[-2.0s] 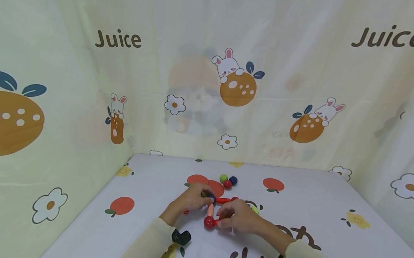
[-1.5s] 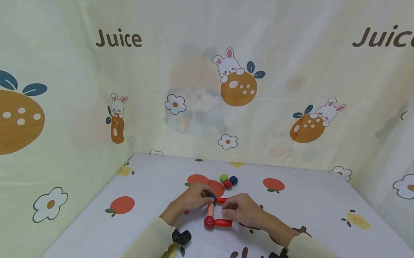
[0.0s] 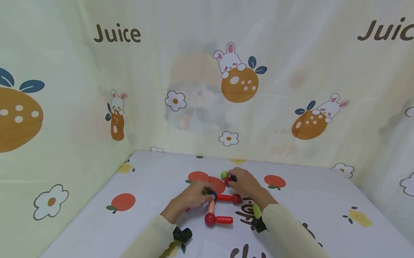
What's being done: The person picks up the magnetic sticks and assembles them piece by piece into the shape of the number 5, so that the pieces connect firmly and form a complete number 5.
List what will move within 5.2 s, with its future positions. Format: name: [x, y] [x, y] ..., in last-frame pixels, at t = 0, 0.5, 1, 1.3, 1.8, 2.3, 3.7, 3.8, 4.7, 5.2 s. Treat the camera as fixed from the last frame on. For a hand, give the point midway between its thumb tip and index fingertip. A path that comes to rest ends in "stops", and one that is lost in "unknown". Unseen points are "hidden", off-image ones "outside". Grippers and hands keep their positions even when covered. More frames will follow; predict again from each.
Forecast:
red magnetic ball: [228, 181] [227, 181] [228, 182] [227, 181] [229, 179] [236, 179] [237, 207] [238, 210] [236, 223] [236, 223]
right hand: [234, 178] [230, 181] [231, 184] [230, 182] [231, 178] [239, 179] [239, 206] [240, 208] [241, 216] [239, 219]

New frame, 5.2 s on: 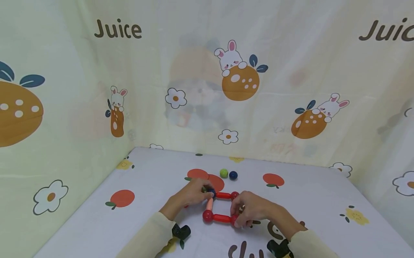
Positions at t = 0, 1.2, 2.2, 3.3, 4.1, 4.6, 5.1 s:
yellow-green magnetic stick: hidden hidden [255, 211] [254, 217] [243, 229] [239, 230] [238, 231]
right hand: [238, 216] [241, 207] [260, 200] [256, 209] [246, 221] [243, 221] [243, 219]

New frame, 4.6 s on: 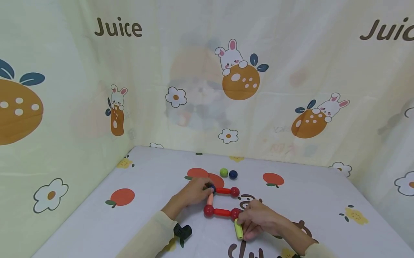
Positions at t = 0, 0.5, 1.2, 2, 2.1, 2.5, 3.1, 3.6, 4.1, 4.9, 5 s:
dark blue magnetic ball: [233, 174] [233, 174] [233, 174] [233, 174] [233, 174] [233, 174] [233, 174] [234, 174] [236, 178] [242, 178] [240, 178]
right hand: [243, 220] [242, 218] [238, 211] [243, 193] [245, 190] [247, 182] [239, 172] [237, 174] [239, 176] [245, 175] [245, 174]

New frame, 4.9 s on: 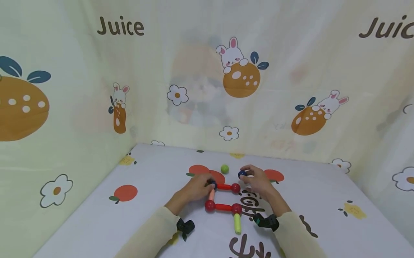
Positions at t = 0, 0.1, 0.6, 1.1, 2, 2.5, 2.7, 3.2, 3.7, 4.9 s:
dark blue magnetic ball: [243, 175] [241, 175] [248, 176] [240, 190] [237, 235] [238, 237] stops
left hand: [222, 183] [222, 183] [222, 184] [222, 183] [222, 183] [222, 183] [222, 183] [222, 183] [222, 180] [197, 191]
right hand: [246, 171] [245, 171] [251, 171] [241, 186] [239, 231] [240, 233] [241, 232] [238, 227] [236, 208] [240, 216]

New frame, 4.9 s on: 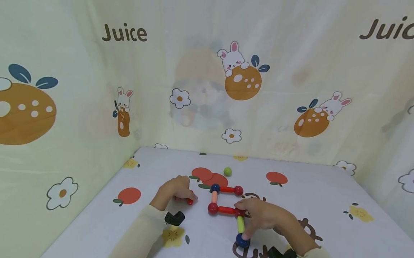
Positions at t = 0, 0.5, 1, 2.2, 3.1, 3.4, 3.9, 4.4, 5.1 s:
red magnetic stick: [190, 202] [192, 197] [207, 220] [227, 239] stops
left hand: [199, 194] [200, 196] [213, 218] [233, 238] [228, 226] [225, 208] [227, 184] [231, 174] [238, 172]

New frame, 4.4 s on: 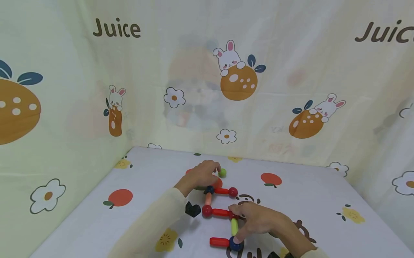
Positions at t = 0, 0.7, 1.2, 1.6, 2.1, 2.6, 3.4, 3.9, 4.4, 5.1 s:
green magnetic ball: [222, 173] [223, 173] [223, 174] [221, 173] [214, 171] [206, 169] [206, 173] [207, 193] [204, 207] [203, 232]
left hand: [225, 175] [233, 173] [232, 176] [230, 176] [221, 178] [215, 172] [218, 174] [219, 194] [217, 206] [215, 229]

